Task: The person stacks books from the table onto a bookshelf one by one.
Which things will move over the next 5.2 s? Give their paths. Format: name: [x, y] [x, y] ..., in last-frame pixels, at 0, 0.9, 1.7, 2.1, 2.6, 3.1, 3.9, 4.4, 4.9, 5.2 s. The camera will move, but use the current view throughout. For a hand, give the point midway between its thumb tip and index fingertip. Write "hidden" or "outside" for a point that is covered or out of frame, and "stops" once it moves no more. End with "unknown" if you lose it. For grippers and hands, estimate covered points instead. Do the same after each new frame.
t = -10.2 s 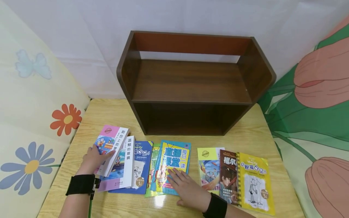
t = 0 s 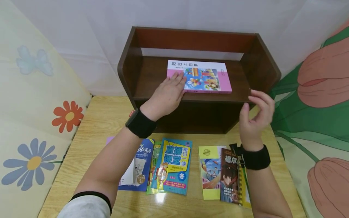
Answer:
lilac book with whale cover: [126, 170] [126, 170] [126, 170] [126, 170] [126, 170] [119, 160] [119, 160] [120, 160] [125, 164] [128, 165]
left hand: [182, 84] [182, 84] [188, 127] [160, 149] [112, 148] [114, 151] [104, 151] [107, 151] [108, 150] [109, 152]
right hand: [244, 98] [237, 104] stops

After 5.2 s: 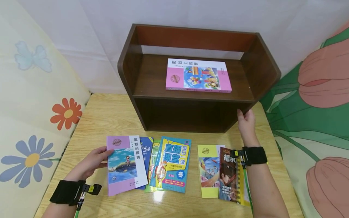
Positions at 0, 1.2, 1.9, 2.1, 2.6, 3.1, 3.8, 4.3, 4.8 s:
lilac book with whale cover: [127, 163] [137, 166] [139, 162] [141, 160] [149, 155] [158, 149] [169, 141] [176, 134] [179, 133]
left hand: [108, 151] [117, 149] [116, 147] [117, 146] [125, 142] [135, 138] [144, 133] [153, 131] [156, 132]
right hand: [237, 105] [236, 106] [237, 105] [237, 105] [237, 105] [235, 108] [194, 148] [181, 153] [184, 144]

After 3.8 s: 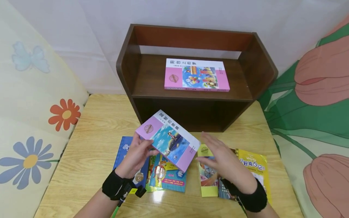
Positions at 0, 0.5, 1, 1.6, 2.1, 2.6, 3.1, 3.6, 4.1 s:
lilac book with whale cover: [168, 139] [175, 133] [178, 132] [189, 130] [185, 137] [188, 135] [190, 117] [189, 110] [186, 113]
left hand: [143, 133] [152, 131] [155, 132] [162, 135] [172, 144] [174, 139] [178, 117] [177, 109] [175, 115]
right hand: [193, 147] [180, 152] [183, 143] [197, 136] [191, 141] [192, 136] [196, 116] [195, 109] [191, 117]

